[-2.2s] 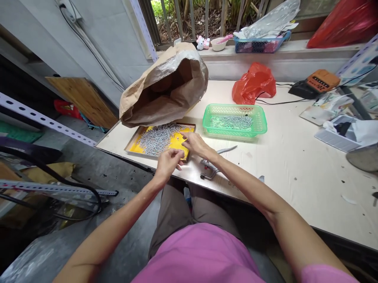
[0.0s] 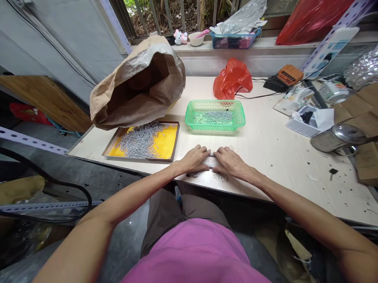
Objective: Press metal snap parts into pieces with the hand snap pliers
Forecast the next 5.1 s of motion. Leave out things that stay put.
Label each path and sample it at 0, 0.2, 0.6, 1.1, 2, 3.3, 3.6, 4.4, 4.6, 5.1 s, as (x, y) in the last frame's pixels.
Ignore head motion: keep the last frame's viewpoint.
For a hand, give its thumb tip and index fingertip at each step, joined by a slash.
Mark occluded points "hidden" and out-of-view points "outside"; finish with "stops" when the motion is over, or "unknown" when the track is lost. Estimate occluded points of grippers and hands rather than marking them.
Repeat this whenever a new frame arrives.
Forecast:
silver hand snap pliers: (210, 160) (211, 162) (211, 160) (196, 165) (196, 164) (209, 165) (209, 165) (209, 164) (210, 162) (215, 163)
left hand: (209, 169)/(210, 153) (212, 166)/(208, 160) (210, 165)/(210, 161) (211, 172)/(216, 170) (161, 136)/(164, 137) (199, 172)/(195, 177) (200, 174)/(195, 178) (200, 174)/(193, 180) (206, 170)/(206, 161) (214, 167)/(212, 162)
right hand: (214, 169)/(215, 158) (213, 165)/(216, 161) (214, 163)/(216, 157) (196, 157)/(195, 156) (212, 126)/(210, 125) (221, 167)/(219, 169) (220, 167)/(219, 170) (216, 170)/(216, 154) (214, 168)/(218, 157) (218, 166)/(219, 163)

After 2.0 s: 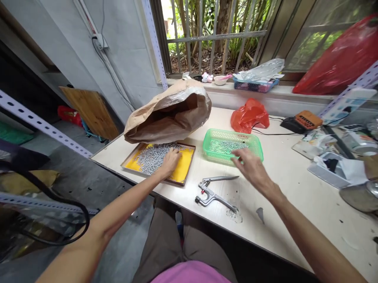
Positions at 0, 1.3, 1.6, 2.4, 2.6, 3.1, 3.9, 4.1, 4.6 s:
silver hand snap pliers: (213, 193) (225, 197) (226, 197) (225, 195) (227, 193) (231, 195) (217, 193) (217, 197) (217, 200)
left hand: (180, 156)/(182, 157) (214, 202)/(209, 207) (214, 205)/(209, 209) (214, 205)/(206, 210) (222, 202)/(222, 191) (230, 200)/(228, 193) (243, 226)/(241, 209) (240, 238)/(240, 226) (174, 168)/(175, 171)
right hand: (234, 157)/(231, 155) (238, 202)/(235, 203) (238, 202)/(236, 205) (232, 204)/(233, 185) (230, 201)/(234, 189) (235, 200)/(236, 196) (230, 180)/(228, 179) (206, 196)/(206, 197) (214, 159)/(212, 157)

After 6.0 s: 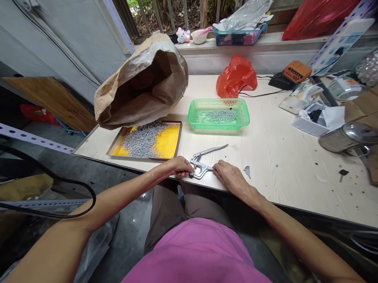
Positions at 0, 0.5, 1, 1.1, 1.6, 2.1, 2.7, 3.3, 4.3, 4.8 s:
silver hand snap pliers: (207, 166) (207, 166) (207, 166) (207, 165) (212, 164) (216, 165) (205, 164) (200, 167) (203, 167) (205, 167)
left hand: (197, 172)/(191, 173) (198, 174)/(189, 173) (199, 175)/(190, 174) (199, 174)/(190, 174) (209, 173)/(212, 159) (216, 170)/(211, 165) (220, 180)/(227, 173) (219, 190)/(219, 188) (160, 142)/(162, 143) (189, 164)/(186, 163)
right hand: (215, 171)/(216, 173) (216, 171)/(216, 173) (214, 173)/(214, 151) (214, 173)/(214, 153) (215, 172)/(213, 153) (218, 169)/(221, 169) (221, 148)/(221, 148) (185, 169)/(187, 171) (213, 173)/(210, 170) (213, 170)/(211, 170)

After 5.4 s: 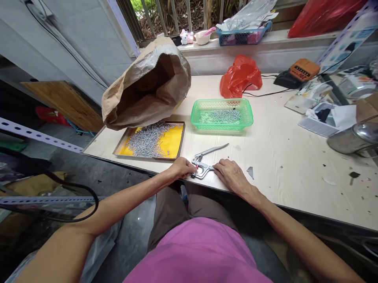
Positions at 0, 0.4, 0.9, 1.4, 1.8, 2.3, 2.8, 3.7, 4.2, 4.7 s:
silver hand snap pliers: (208, 166) (209, 165) (208, 165) (218, 164) (218, 161) (204, 165) (208, 168) stops
small metal snap part: hidden hidden hidden hidden hidden hidden hidden (165, 140) (159, 140) (186, 153)
left hand: (199, 171)/(195, 174) (200, 171)/(194, 175) (198, 169)/(193, 173) (216, 171)/(217, 157) (217, 166)/(215, 161) (220, 179)/(227, 174) (168, 158)/(172, 156) (168, 143)/(169, 146) (159, 139)/(158, 143) unknown
right hand: (216, 170)/(214, 170) (216, 176)/(214, 149) (216, 172)/(218, 158) (222, 173)/(224, 162) (223, 166)/(224, 161) (213, 151)/(212, 150) (187, 169)/(189, 170) (161, 139)/(167, 140) (161, 137)/(159, 136) (186, 154)/(187, 152)

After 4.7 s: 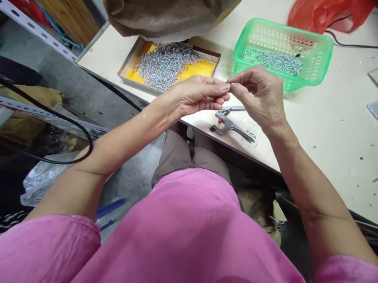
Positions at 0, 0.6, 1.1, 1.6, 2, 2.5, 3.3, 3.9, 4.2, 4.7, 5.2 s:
silver hand snap pliers: (232, 124) (230, 122) (231, 121) (234, 120) (232, 120) (232, 122) (243, 124) (227, 120) (224, 118) (232, 123) (232, 123)
small metal snap part: (229, 85) (218, 118) (217, 123) (219, 120) (216, 121) (216, 122) hidden hidden hidden hidden hidden
right hand: (230, 85)/(228, 86) (243, 131)/(239, 127) (244, 130)/(239, 131) (241, 136)/(249, 108) (238, 132)/(247, 104) (240, 130)/(246, 113) (246, 127)/(248, 127) (258, 105)/(256, 105) (213, 121)/(215, 124) (288, 36)/(273, 72) (244, 191)/(235, 180)

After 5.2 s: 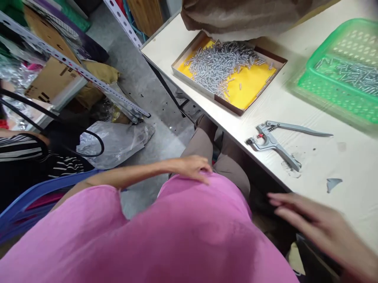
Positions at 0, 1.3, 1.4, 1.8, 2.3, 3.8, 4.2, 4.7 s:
silver hand snap pliers: (276, 144) (276, 144) (276, 144) (276, 137) (277, 136) (293, 141) (294, 140) (271, 136)
small metal snap part: hidden hidden hidden (256, 107) (256, 131) hidden hidden hidden
left hand: (213, 184)/(214, 177) (232, 81)/(230, 88) (233, 81)/(230, 87) (253, 105)/(250, 107) (260, 131)/(250, 133) (281, 146)/(298, 132) (289, 143)/(282, 138) (285, 171)/(296, 163)
right hand: (268, 219)/(259, 202) (316, 166)/(303, 162) (314, 162)/(300, 159) (281, 149)/(274, 146) (282, 149)/(277, 146) (282, 153)/(296, 140) (294, 146)/(292, 146) (308, 132)/(304, 131)

